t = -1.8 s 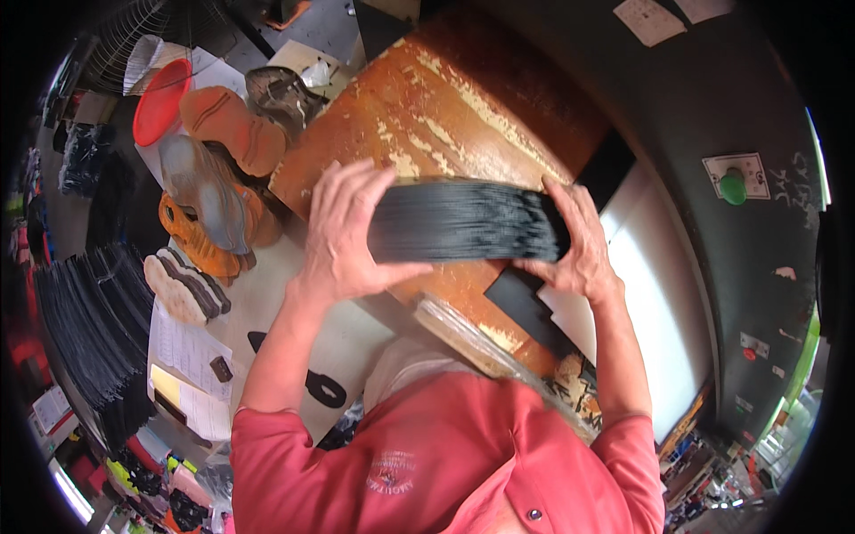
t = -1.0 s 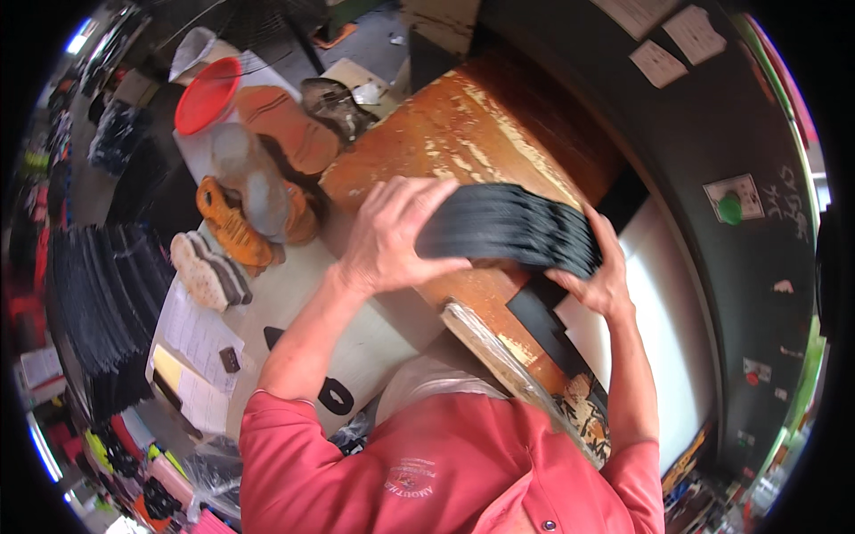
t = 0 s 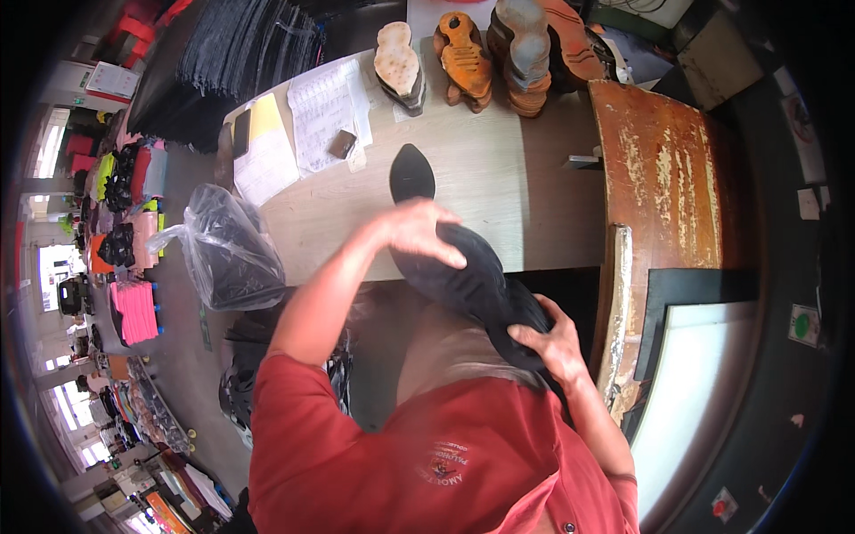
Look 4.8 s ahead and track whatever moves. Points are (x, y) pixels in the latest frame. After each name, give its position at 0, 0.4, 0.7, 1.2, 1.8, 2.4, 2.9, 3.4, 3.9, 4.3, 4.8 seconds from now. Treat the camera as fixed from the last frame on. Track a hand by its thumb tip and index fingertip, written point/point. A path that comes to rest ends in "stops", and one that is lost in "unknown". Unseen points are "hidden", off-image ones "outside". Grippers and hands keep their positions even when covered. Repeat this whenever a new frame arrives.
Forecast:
stack of black sole cutouts: (474, 287) (414, 201) (408, 202) (410, 195) (423, 179) (423, 179) hidden hidden hidden hidden hidden
left hand: (455, 267)/(453, 220) (417, 157)/(431, 139) (415, 152)/(429, 140) (418, 150)/(425, 130) (522, 265)/(529, 267) (532, 509)/(514, 512) (521, 523)/(503, 522) outside outside outside outside
right hand: (509, 330)/(531, 298) (430, 246)/(435, 247) (414, 241)/(428, 249) (402, 232)/(425, 240) (534, 307)/(504, 323) (508, 511)/(500, 503) (515, 520)/(509, 518) outside outside outside outside

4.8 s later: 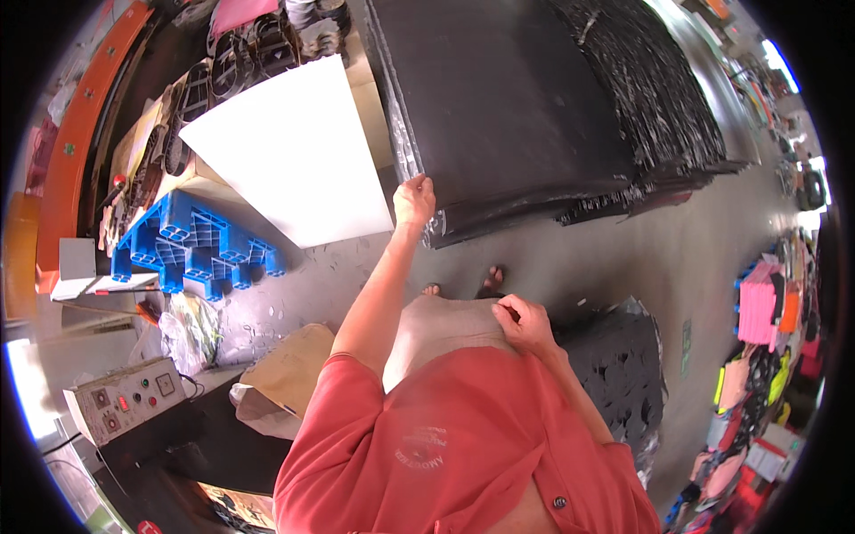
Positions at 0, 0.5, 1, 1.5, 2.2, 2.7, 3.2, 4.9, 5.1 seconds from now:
black rubber sheet: (501, 93) (502, 100) (498, 95) (510, 70) (500, 68) (603, 64) (652, 124) (523, 348) (515, 388)
left hand: (427, 178)/(426, 179) (438, 177)/(423, 172) (449, 161)/(443, 171) (511, 141)/(505, 144) (489, 122)/(470, 116) (556, 127)/(526, 117) (613, 148)/(582, 135) (389, 452)/(395, 448) (390, 469)/(395, 464)
right hand: (496, 305)/(501, 307) (514, 197)/(518, 199) (489, 142)/(495, 145) (427, 94)/(450, 92) (498, 73)/(508, 83) (618, 126)/(616, 136) (706, 122)/(694, 115) (536, 260)/(533, 252) (510, 312)/(501, 301)

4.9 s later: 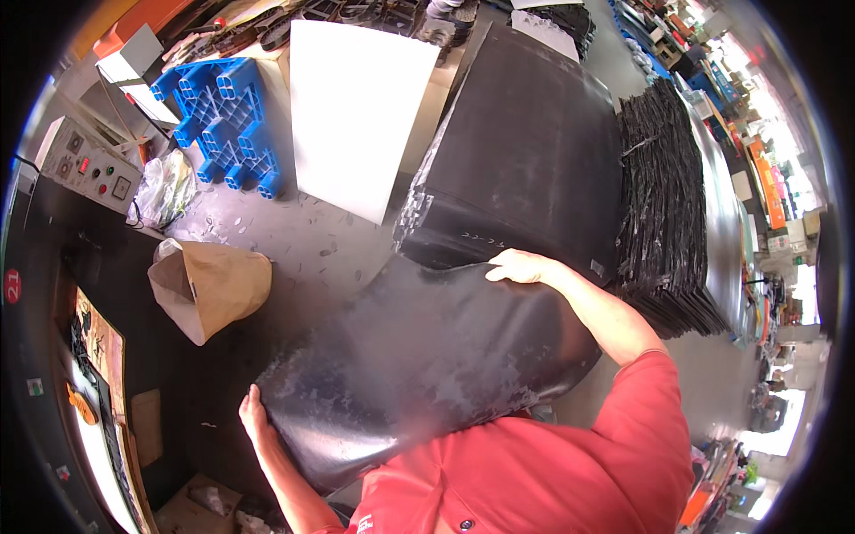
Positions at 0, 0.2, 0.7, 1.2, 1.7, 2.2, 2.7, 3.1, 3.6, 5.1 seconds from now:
black rubber sheet: (427, 360) (390, 399) outside (152, 496) (135, 498) (121, 463) (129, 465) (108, 469) (103, 445) (103, 420)
orange sole-shaped cutting die: (83, 405) (83, 405) hidden hidden hidden hidden hidden (75, 395) (75, 384) (83, 379)
left hand: (245, 380)/(253, 382) (236, 395)/(243, 396) unknown
right hand: (485, 275)/(486, 273) (437, 296)/(434, 288) (262, 487)/(206, 338) (152, 423)/(146, 419) (137, 415)/(132, 408) (92, 365)/(96, 351) (75, 383)/(74, 367) (97, 406)/(79, 383) (89, 402)/(79, 372) (96, 403)/(80, 385)

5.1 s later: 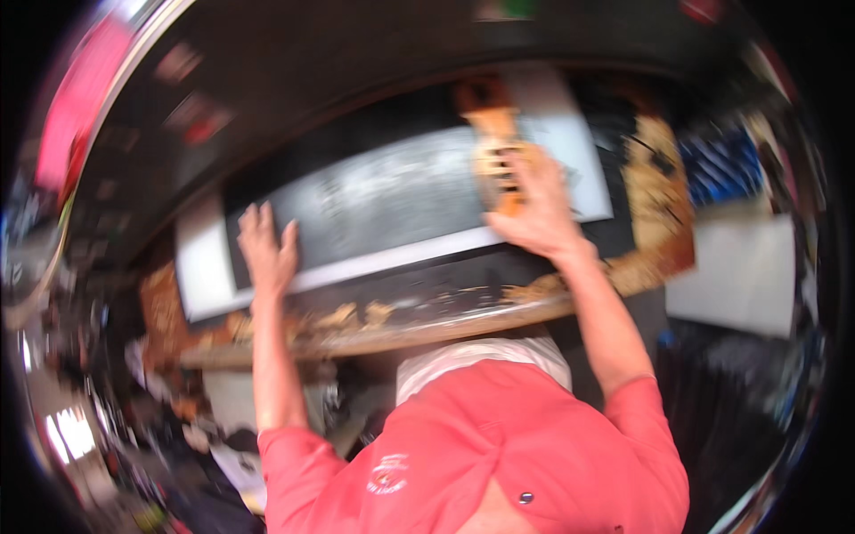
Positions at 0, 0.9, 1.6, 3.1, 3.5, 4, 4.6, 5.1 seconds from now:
black rubber sheet: (381, 187) (281, 222) (317, 198) (412, 169) (411, 179) (415, 183) (385, 205) (372, 215)
orange sole-shaped cutting die: (497, 147) (267, 218) (257, 231) stops
left hand: (296, 221)/(273, 198) (217, 263)/(199, 242) (228, 252)/(214, 224) (247, 244)/(238, 220) (244, 242)/(233, 222) (240, 243)/(231, 223) (234, 251)/(229, 237) (234, 256)/(225, 234)
right hand: (499, 209)/(508, 155) (245, 277)/(240, 230) (387, 141)/(407, 107) (496, 145)/(536, 118) (484, 151)/(506, 127) (503, 179)/(511, 166) (502, 179)/(504, 171) (488, 183)/(496, 170)

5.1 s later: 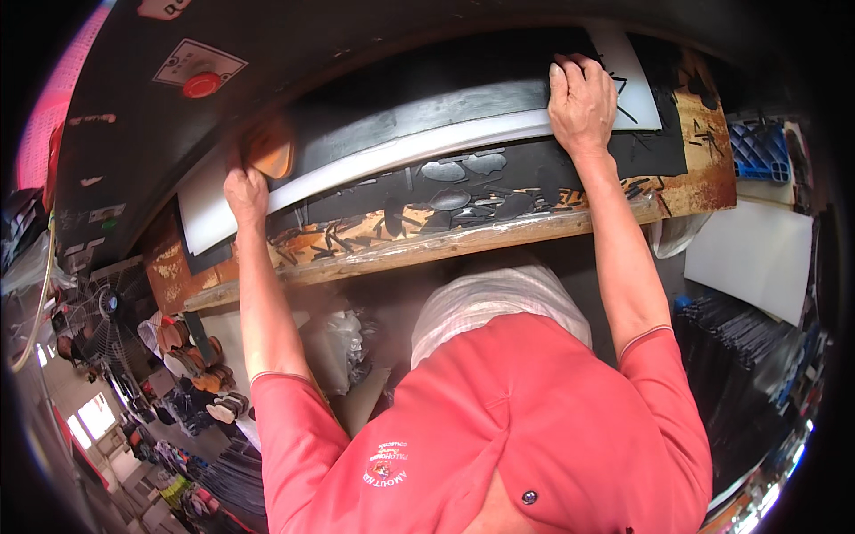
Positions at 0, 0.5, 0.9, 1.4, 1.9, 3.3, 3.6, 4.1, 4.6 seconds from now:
black rubber sheet: (414, 100) (367, 128) (303, 159) stops
orange sole-shaped cutting die: (269, 144) (269, 144) (269, 144) (275, 141) (262, 152) hidden (242, 96) (282, 138) (280, 161)
white cutting board: (414, 120) (349, 152) (177, 248) stops
worn wooden sliding press tray: (434, 207) (434, 207) (434, 207) (434, 207) (434, 207) (382, 156) (370, 162) (337, 329) (337, 329)
left hand: (245, 161)/(237, 138) (244, 174)/(230, 148) (239, 201)/(226, 182) (249, 204)/(232, 184) (249, 204)/(236, 183) (292, 160)/(285, 181) (303, 169)/(297, 188) (247, 221)/(236, 198) (277, 239)/(266, 213)
right hand: (551, 64)/(557, 57) (566, 78)/(562, 66) (507, 107)/(512, 91) (271, 181)/(257, 144) (263, 173)/(253, 139) (500, 99)/(514, 113) (505, 84)/(514, 110) (281, 195)/(285, 125) (282, 224)/(295, 148)

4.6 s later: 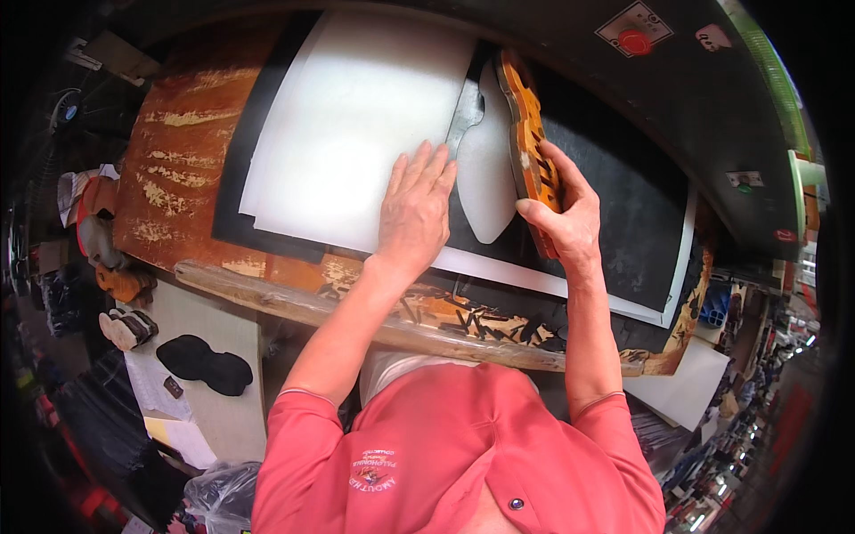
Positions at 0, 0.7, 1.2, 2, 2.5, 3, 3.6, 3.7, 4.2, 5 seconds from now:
orange sole-shaped cutting die: (529, 150) (546, 168) (575, 184) (537, 159) (522, 142) (522, 142) (522, 142) (522, 142) (522, 142) (545, 157)
black slotted sole cutout: hidden (361, 123) (265, 129) stops
worn wooden sliding press tray: (434, 300) (434, 300) (434, 300) (434, 300) (474, 254) (561, 196) (603, 200) (604, 198) (493, 201) (452, 304)
left hand: (445, 192)/(449, 162) (300, 179)/(306, 169) (287, 172)/(267, 142) (464, 225)/(469, 195) (433, 240)/(430, 243) (414, 111)/(395, 123) (417, 83)/(395, 93) (415, 84)/(394, 93) (424, 167)/(408, 177) (485, 216)/(492, 182)
right hand: (520, 203)/(538, 148) (574, 217)/(551, 162) (552, 243)/(576, 191) (506, 206)/(540, 161) (537, 201)/(542, 194) (640, 198)/(632, 208) (576, 164)/(571, 173) (573, 165)/(568, 174) (592, 242)/(589, 246) (515, 209)/(545, 160)

